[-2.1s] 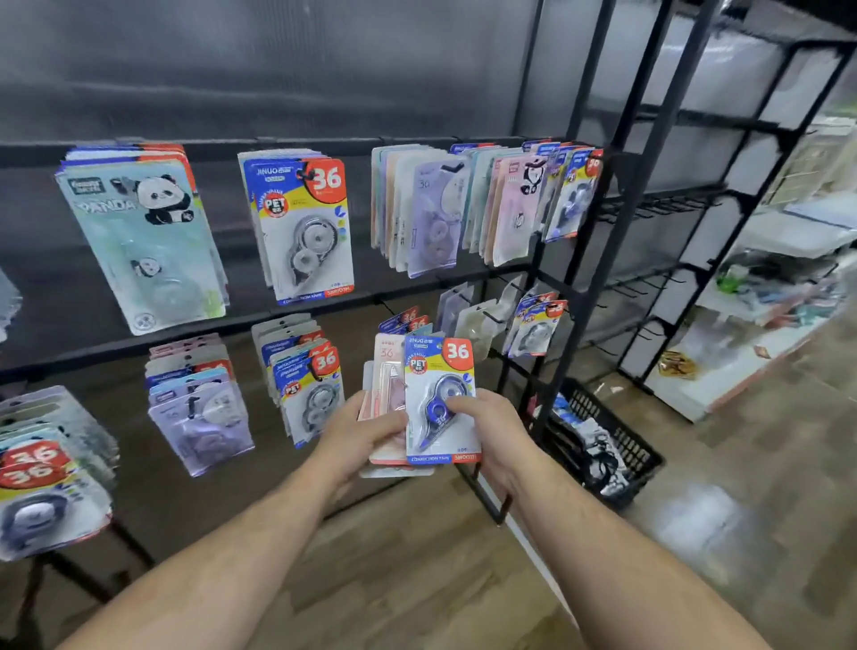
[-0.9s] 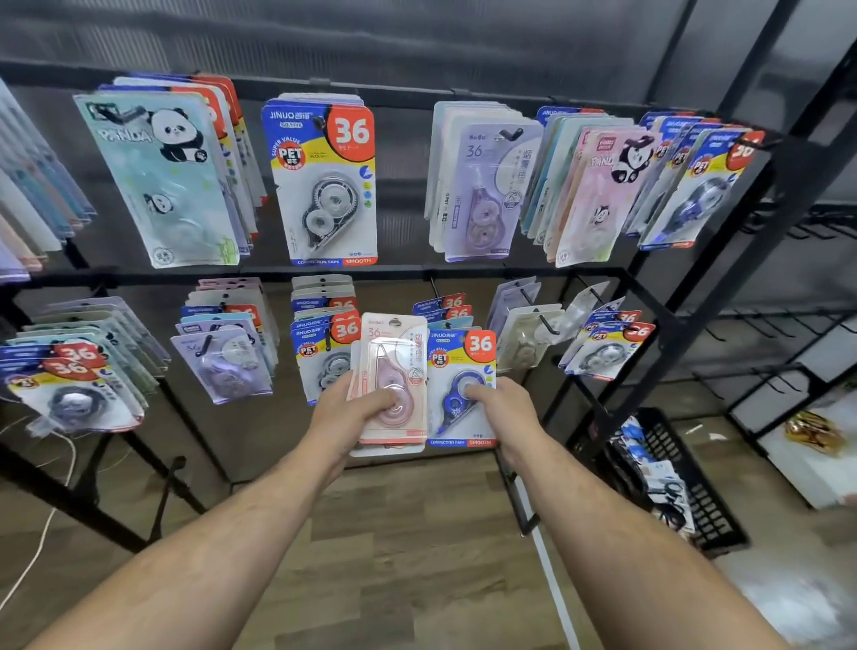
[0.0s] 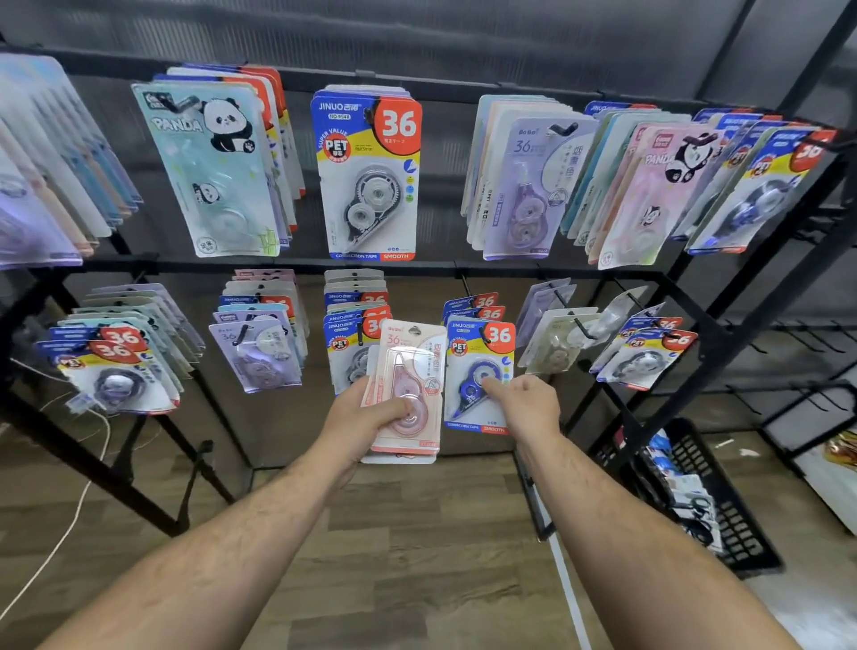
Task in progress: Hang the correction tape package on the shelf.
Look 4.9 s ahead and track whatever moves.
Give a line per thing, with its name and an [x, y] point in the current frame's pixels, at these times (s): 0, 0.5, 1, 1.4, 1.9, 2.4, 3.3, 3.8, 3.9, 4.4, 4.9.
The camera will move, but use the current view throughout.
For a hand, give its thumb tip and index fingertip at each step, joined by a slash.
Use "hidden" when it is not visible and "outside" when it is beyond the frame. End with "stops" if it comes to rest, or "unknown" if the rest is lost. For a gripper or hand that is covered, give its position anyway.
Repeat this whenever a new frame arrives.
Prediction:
blue correction tape in red-blue 36 pack: [479, 377] [505, 346] [505, 346] hidden hidden hidden hidden hidden hidden hidden hidden
pink correction tape pack: [408, 387] [460, 387] [475, 402] [486, 394] [485, 376] [493, 346] hidden hidden hidden hidden hidden
peach-pink correction tape pack: hidden hidden [471, 403] [437, 388] [458, 402] [503, 426] [501, 379] [512, 333] stops
white correction tape pack: hidden hidden hidden [442, 422] [455, 431] [416, 393] [402, 398] [431, 398] [443, 397] [487, 397] [488, 390]
left hand: [410, 409]/[409, 385] [468, 411]/[455, 387] [436, 381]/[446, 379] [390, 366]/[400, 369] [411, 382]/[416, 387] [437, 398]/[425, 403] [406, 414]/[382, 376] [430, 414]/[409, 380] [439, 414]/[421, 377] [469, 406]/[459, 373] [445, 397]/[434, 348]
right hand: [478, 378]/[500, 394] [481, 372]/[487, 384] [487, 397]/[490, 391] [501, 391]/[503, 388] [504, 370]/[504, 389] [490, 389]/[493, 393] [500, 356]/[501, 372] [483, 353]/[485, 375] [482, 367]/[480, 378] [512, 388]/[521, 395] [514, 381]/[525, 386]

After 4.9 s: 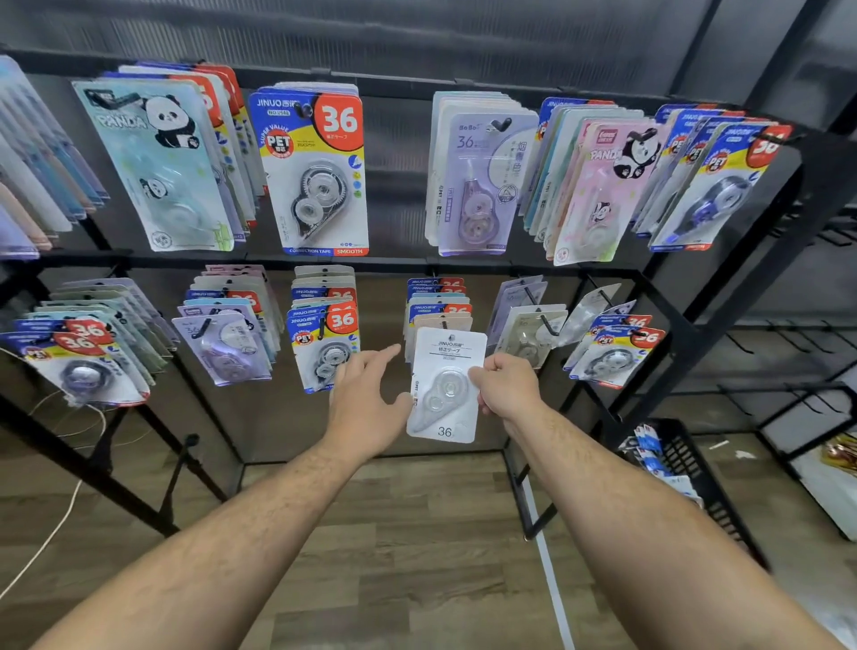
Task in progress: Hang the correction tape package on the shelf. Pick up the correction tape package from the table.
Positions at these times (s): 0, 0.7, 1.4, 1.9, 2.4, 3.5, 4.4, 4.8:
white correction tape pack: [446, 385] [439, 361] [438, 362] hidden hidden hidden hidden hidden
left hand: [403, 392]/[395, 343] [406, 391]/[398, 344] [254, 520]/[236, 466] outside outside outside outside unknown
right hand: [476, 377]/[485, 381] [470, 356]/[479, 368] [284, 491]/[273, 450] outside outside outside outside unknown

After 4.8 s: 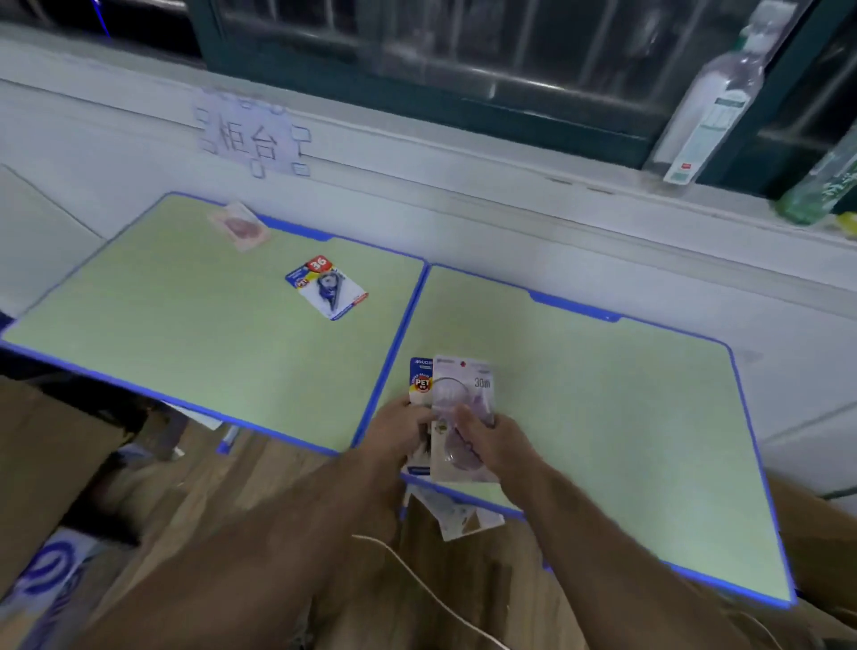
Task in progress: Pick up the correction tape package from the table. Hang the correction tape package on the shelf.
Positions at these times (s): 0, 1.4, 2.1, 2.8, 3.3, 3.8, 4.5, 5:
black correction tape in red-blue 36 pack: [420, 409] [145, 276] [152, 259] hidden hidden hidden hidden hidden
purple correction tape pack: [463, 418] [176, 271] [182, 256] [180, 252] [236, 294] [331, 570] hidden hidden
blue correction tape in red-blue 36 pack: [325, 287] [272, 270] [227, 226] [245, 254] [254, 293] outside hidden hidden
pink correction tape pack: [240, 225] [240, 225] [237, 200] hidden hidden hidden hidden hidden
left hand: [447, 422]/[449, 414] [186, 278]/[180, 277] [190, 265]/[185, 259] [189, 258]/[190, 257] [233, 306]/[259, 294] [299, 629]/[352, 605] unknown
right hand: [452, 411]/[455, 438] [265, 273]/[298, 262] [216, 237]/[264, 212] [233, 262]/[266, 257] [238, 289]/[279, 303] [317, 639]/outside unknown

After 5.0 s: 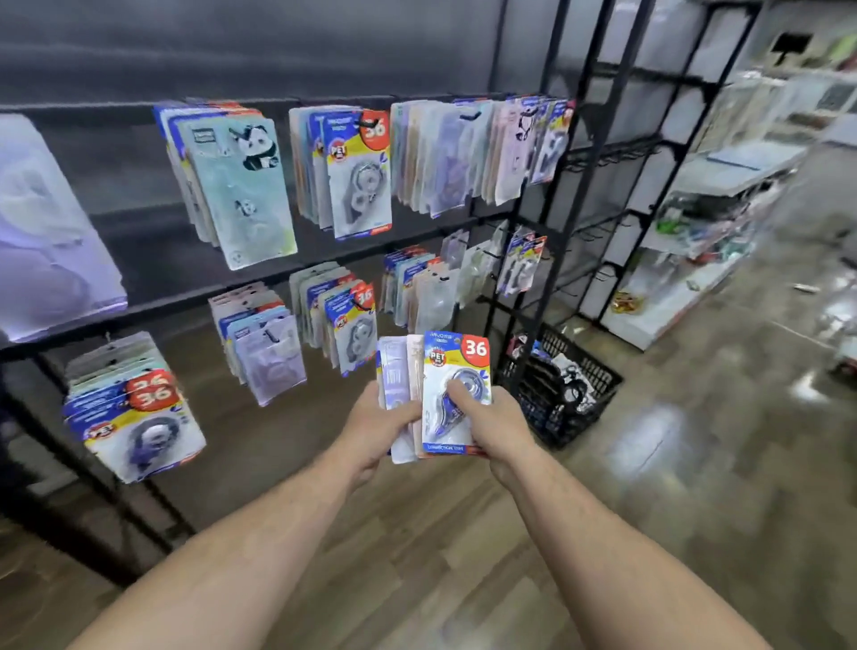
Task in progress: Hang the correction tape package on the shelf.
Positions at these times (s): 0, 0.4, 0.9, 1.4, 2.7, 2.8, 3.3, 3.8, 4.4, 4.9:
purple correction tape pack: [395, 397] [455, 325] [478, 315] [468, 318] [512, 308] [513, 304] [510, 306] [503, 313] [514, 299] [526, 290]
blue correction tape in red-blue 36 pack: [457, 394] [503, 322] [526, 285] [517, 284] [502, 246] stops
pink correction tape pack: [415, 395] [481, 315] [527, 293] [522, 294] [578, 272] [581, 268] [577, 257] [573, 257] [575, 219] [575, 219]
left hand: [434, 410]/[423, 386] [489, 337]/[477, 319] [495, 326]/[483, 305] [490, 327]/[469, 313] [526, 315]/[501, 303] [525, 309]/[505, 298] [501, 318]/[494, 306] [493, 322]/[482, 316] [507, 306]/[494, 299] [498, 295]/[494, 290]
right hand: [448, 387]/[444, 398] [494, 318]/[493, 329] [521, 288]/[520, 288] [513, 287]/[511, 287] [520, 297]/[519, 295] [525, 294]/[524, 290] [525, 279]/[518, 280] [516, 281]/[521, 282] [518, 272]/[516, 283] [524, 287]/[522, 285]

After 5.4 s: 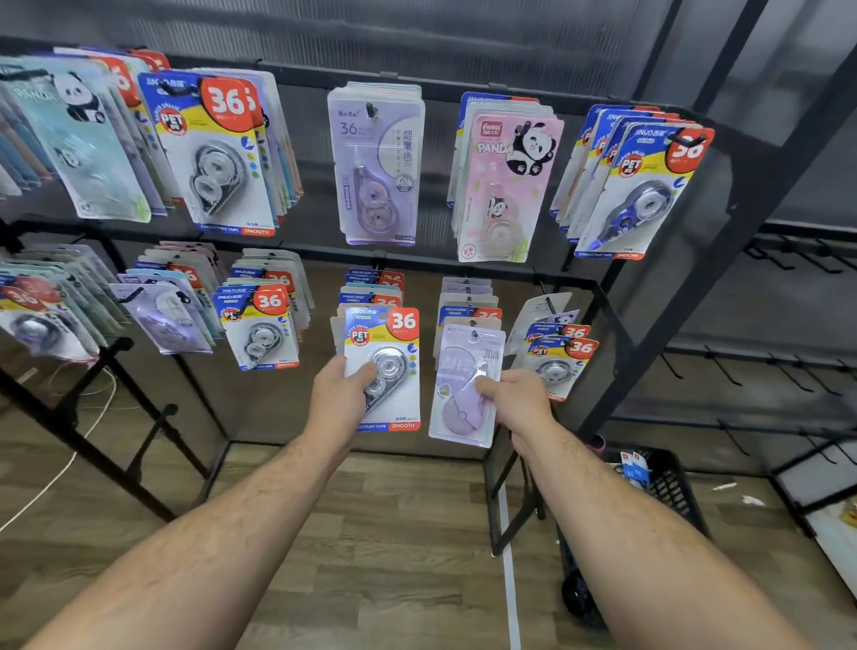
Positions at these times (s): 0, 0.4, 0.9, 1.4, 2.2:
black correction tape in red-blue 36 pack: [382, 369] [388, 376] [453, 390] [470, 381] [462, 348]
purple correction tape pack: [466, 385] [461, 352] [475, 321] [475, 321] hidden
left hand: [373, 366]/[375, 357] [377, 373]/[380, 364] [448, 392]/[432, 372] [435, 387]/[432, 350] [439, 400]/[430, 369]
right hand: [476, 378]/[478, 382] [469, 375]/[470, 376] [459, 382]/[463, 374] [473, 371]/[480, 370] [480, 374]/[476, 379]

